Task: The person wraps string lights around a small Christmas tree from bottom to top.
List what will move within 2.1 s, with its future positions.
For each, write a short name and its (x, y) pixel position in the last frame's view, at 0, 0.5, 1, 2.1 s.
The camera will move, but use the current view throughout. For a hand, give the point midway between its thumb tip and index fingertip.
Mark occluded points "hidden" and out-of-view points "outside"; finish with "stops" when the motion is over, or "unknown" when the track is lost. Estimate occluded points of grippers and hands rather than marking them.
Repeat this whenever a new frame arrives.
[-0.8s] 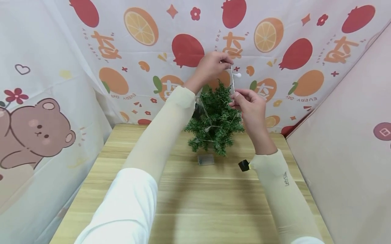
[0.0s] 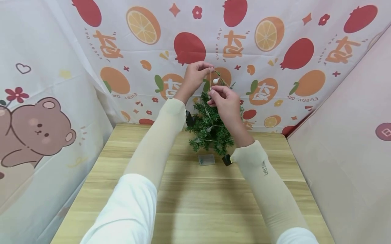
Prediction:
string lights with small white bulbs: (211, 81) (211, 100) (218, 107) (220, 107)
left hand: (203, 67) (197, 83) (199, 95) (200, 98)
right hand: (200, 89) (205, 110) (218, 117) (221, 114)

